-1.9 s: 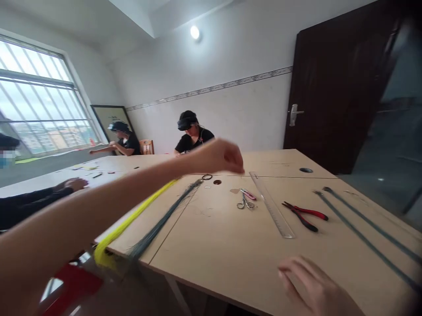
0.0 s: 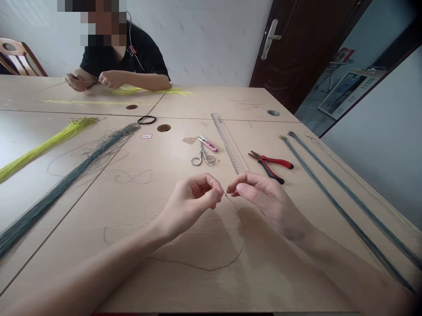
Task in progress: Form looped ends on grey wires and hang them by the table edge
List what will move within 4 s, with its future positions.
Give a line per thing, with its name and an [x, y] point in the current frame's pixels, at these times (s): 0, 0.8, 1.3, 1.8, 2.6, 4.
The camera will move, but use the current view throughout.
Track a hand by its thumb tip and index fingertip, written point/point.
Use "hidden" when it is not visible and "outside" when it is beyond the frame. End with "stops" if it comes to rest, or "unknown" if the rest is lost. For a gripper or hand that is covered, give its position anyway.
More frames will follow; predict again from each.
thin grey wire strand: [210, 269] [208, 271] [208, 271] [208, 271] [200, 271] [207, 296]
clear plastic ruler: [230, 147] [230, 147] [230, 147] [230, 147] [235, 157] outside
left hand: [222, 191]/[220, 200] [226, 194]/[223, 207] [233, 192]/[232, 207] [229, 193]/[227, 204] [220, 180]/[217, 190] [240, 216]/[237, 225]
right hand: [235, 186]/[228, 196] [232, 198]/[228, 203] [234, 189]/[233, 197] [234, 191]/[232, 196] [267, 202]/[253, 213] outside

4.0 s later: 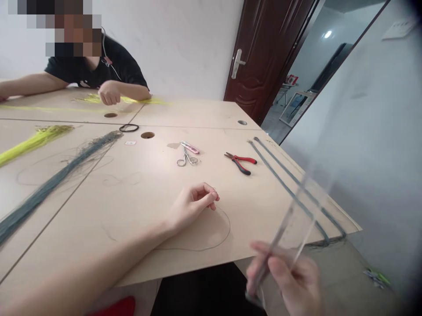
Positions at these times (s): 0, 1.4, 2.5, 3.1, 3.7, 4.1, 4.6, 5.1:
thin grey wire strand: [198, 250] [189, 236] [151, 216] stops
clear plastic ruler: [305, 197] [238, 199] [240, 203] stops
left hand: [218, 194]/[217, 202] [216, 212]/[216, 218] [217, 217]/[220, 221] stops
right hand: [267, 256]/[255, 237] [241, 213]/[241, 204] [240, 210]/[241, 206] stops

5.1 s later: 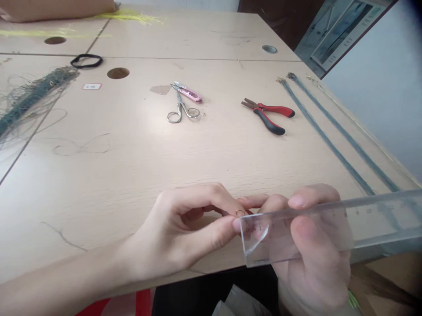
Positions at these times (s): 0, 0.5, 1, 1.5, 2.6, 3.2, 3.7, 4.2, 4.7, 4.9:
thin grey wire strand: [74, 246] [72, 246] [174, 283] [188, 268] [186, 257] [182, 255] [181, 254] [183, 250] stops
clear plastic ruler: hidden hidden [330, 102] [215, 101] [204, 98] stops
left hand: [245, 223]/[256, 235] [242, 223]/[251, 235] [189, 139]/[192, 155] [187, 140]/[187, 159] [215, 168]/[213, 185] [212, 182]/[214, 191] [215, 188]/[219, 197] [215, 191]/[216, 200] [214, 189]/[214, 201] [216, 188]/[218, 199]
right hand: [299, 213]/[306, 208] [299, 214]/[306, 209] [280, 182]/[269, 200] [224, 143]/[238, 155] [223, 169]/[220, 174] [226, 185]/[222, 186] [228, 188]/[230, 192] [225, 175]/[234, 194] [232, 187]/[224, 190] [230, 188]/[233, 197]

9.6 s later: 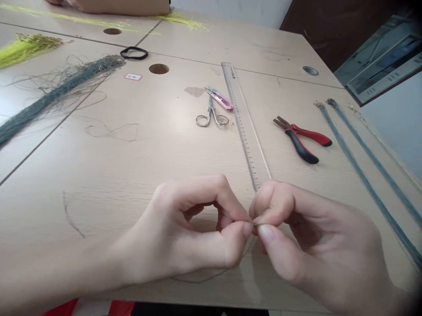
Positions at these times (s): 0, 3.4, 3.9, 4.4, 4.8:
right hand: [255, 229]/[275, 246] outside/[402, 247] outside [234, 232]/[225, 219] [230, 221]/[224, 211]

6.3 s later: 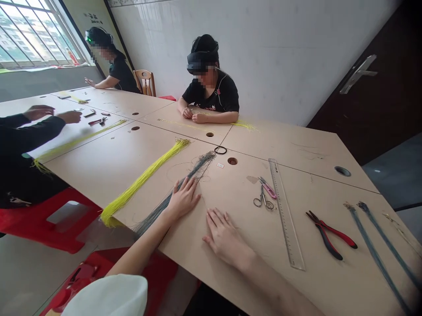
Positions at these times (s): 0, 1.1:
left hand: [200, 194]/[200, 183] [175, 245]/[181, 237]
right hand: [203, 236]/[205, 214] [192, 174]/[192, 170]

